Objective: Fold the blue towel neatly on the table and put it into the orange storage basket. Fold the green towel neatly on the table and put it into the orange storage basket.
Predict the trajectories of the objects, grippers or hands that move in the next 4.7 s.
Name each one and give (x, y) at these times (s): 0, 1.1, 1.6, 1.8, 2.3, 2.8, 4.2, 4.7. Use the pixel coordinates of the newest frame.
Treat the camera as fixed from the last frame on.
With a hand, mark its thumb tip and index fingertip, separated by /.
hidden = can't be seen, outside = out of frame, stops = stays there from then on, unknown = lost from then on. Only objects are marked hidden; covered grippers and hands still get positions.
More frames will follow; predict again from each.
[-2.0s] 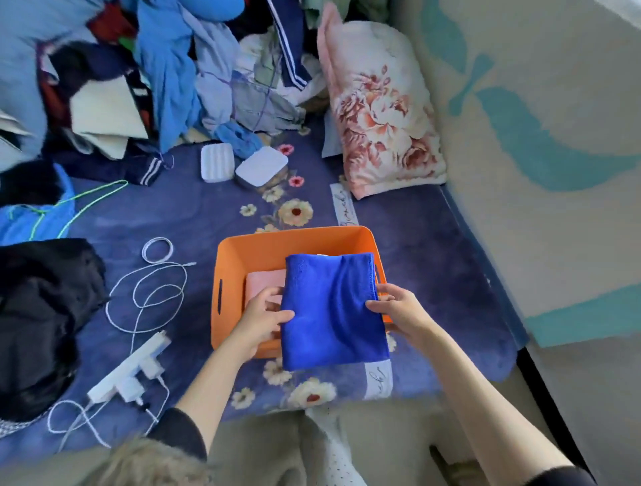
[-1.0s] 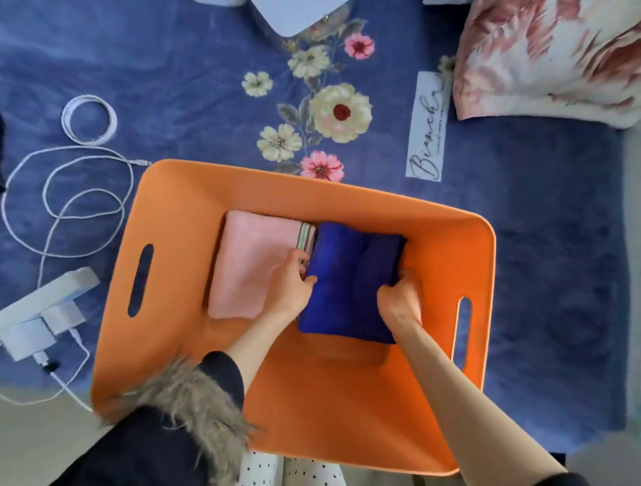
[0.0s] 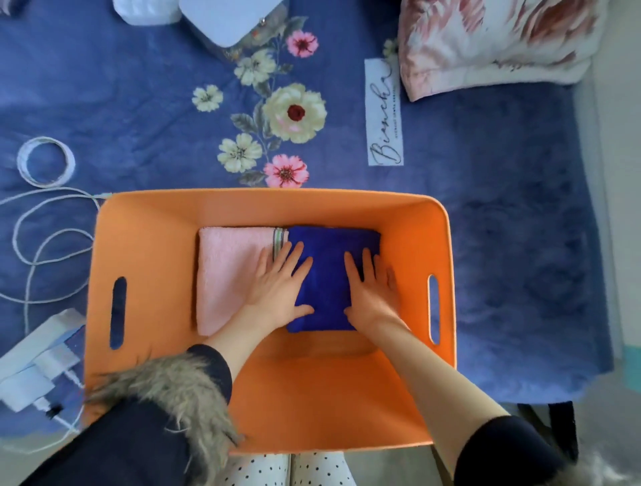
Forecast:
left hand: (315, 303)/(311, 249) outside unknown
right hand: (347, 304)/(350, 249) outside unknown

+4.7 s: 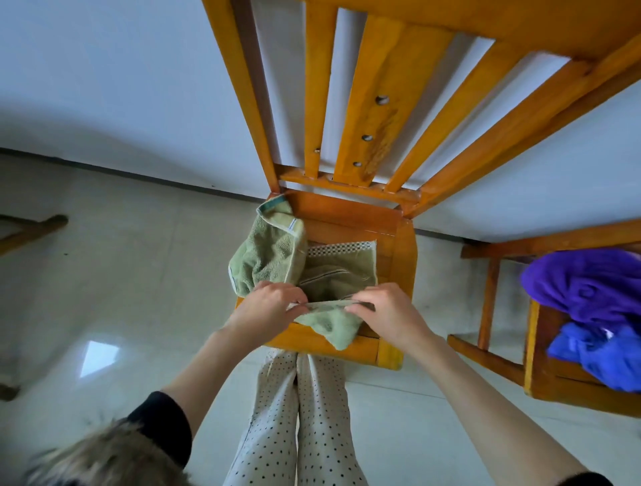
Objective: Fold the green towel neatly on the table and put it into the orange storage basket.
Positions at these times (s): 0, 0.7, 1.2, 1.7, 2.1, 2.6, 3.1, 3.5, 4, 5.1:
green striped towel: (303, 273) (220, 287) hidden hidden hidden outside outside outside outside outside
left hand: (309, 301)/(308, 297) (32, 279)/(26, 291) unknown
right hand: (345, 305)/(344, 305) (305, 150)/(296, 151) unknown

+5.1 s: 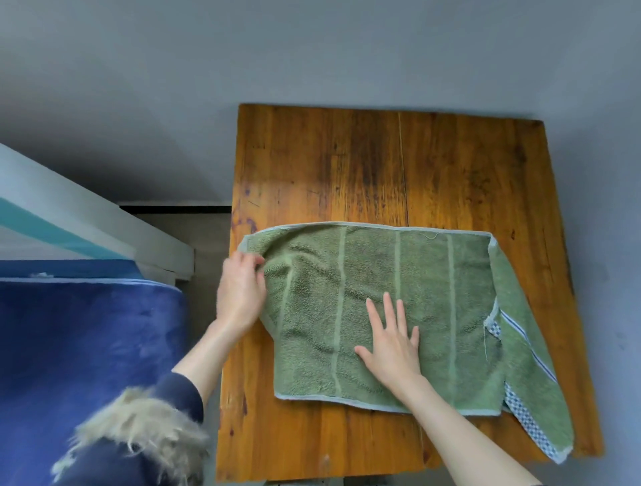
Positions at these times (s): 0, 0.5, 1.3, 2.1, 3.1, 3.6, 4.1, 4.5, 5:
green striped towel: (393, 316) (390, 311) (388, 313) (391, 318) (375, 315) (420, 326) (424, 316) (451, 310) (447, 306)
left hand: (259, 269)/(259, 259) (255, 313)/(269, 247) (235, 330)/(211, 312) (221, 364)/(218, 363) (424, 349)/(425, 299) (440, 319)/(437, 294) (539, 315)/(513, 316) (532, 295)/(535, 298) (540, 335)/(541, 306)
right hand: (354, 344)/(371, 293) (345, 356)/(357, 292) (340, 364)/(355, 307) (354, 359)/(356, 309) (513, 343)/(519, 324) (590, 314)/(594, 310) (590, 372)/(604, 371) (591, 397)/(607, 417) (599, 397)/(594, 403)

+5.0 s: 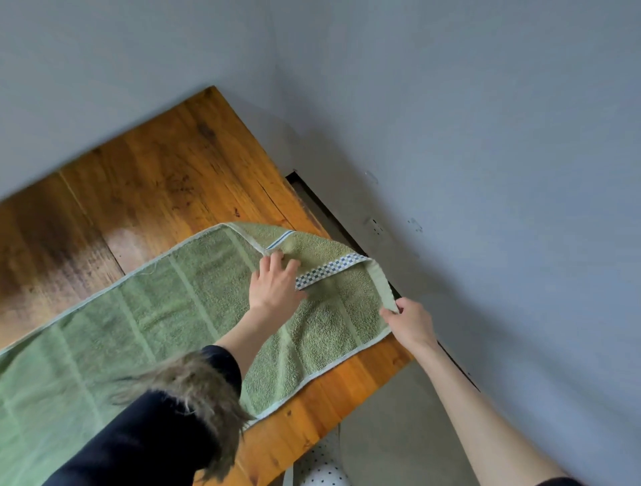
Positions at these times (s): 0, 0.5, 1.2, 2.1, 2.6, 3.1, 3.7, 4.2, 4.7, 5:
green striped towel: (190, 331) (203, 325) (238, 318) (158, 383) (81, 474) (142, 416) (150, 422) (156, 434) (160, 433) (129, 459)
left hand: (304, 289)/(295, 260) (291, 265)/(289, 257) (290, 209)/(287, 207) (137, 251)/(146, 244) outside (36, 474)/(27, 450) (54, 403)/(58, 380) (80, 456)/(74, 464) (95, 471)/outside outside
right hand: (382, 307)/(391, 311) (392, 306)/(393, 314) (410, 269)/(409, 279) (306, 293)/(303, 298) outside (146, 439)/(147, 405) (148, 418)/(173, 390) (69, 352)/(76, 340) (57, 377)/(66, 368) (30, 364)/(35, 368)

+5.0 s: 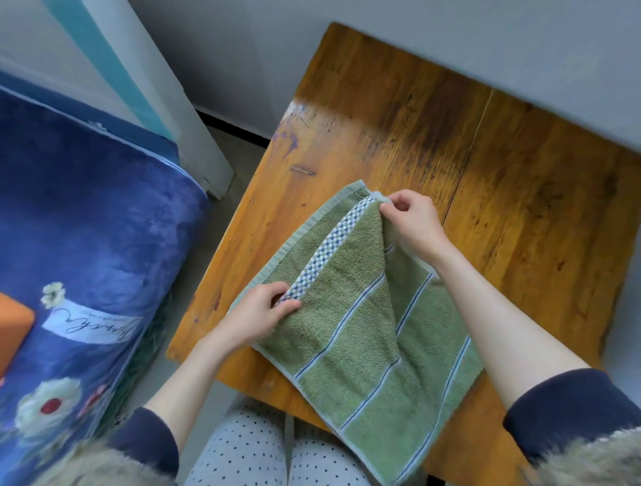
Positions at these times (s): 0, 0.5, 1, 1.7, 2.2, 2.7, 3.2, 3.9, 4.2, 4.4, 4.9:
green striped towel: (363, 333) (363, 321) (368, 318) (370, 316) (369, 292) (574, 135) (609, 137) (612, 71) (521, 144) (480, 148) outside
left hand: (301, 299)/(282, 308) (273, 269)/(264, 268) (260, 291)/(248, 288) (261, 289)/(249, 291) (267, 196)/(262, 200) outside unknown
right hand: (380, 201)/(377, 205) (378, 188)/(375, 190) (356, 182)/(360, 185) (366, 182)/(375, 187) (540, 180)/(538, 182) unknown

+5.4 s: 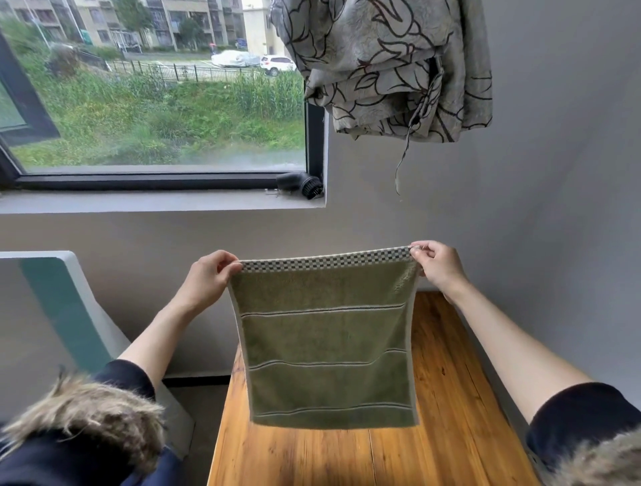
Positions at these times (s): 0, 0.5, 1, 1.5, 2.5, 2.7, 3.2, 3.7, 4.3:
green striped towel: (327, 341) (329, 305) (333, 449) (333, 431) (333, 433) (331, 431) (331, 431) (331, 431) (337, 431)
left hand: (239, 263)/(239, 265) (241, 296)/(243, 296) (258, 466)/(257, 473) (259, 397)/(261, 400) (264, 392)/(258, 384) (306, 427)/(304, 403) (286, 430)/(283, 404) (280, 413)/(279, 392) (261, 434)/(256, 442)
right hand: (411, 249)/(409, 247) (421, 282)/(416, 278) (423, 441)/(419, 442) (401, 388)/(395, 382) (388, 373)/(392, 367) (342, 414)/(341, 393) (371, 408)/(375, 385) (355, 404)/(360, 379) (312, 439)/(315, 411)

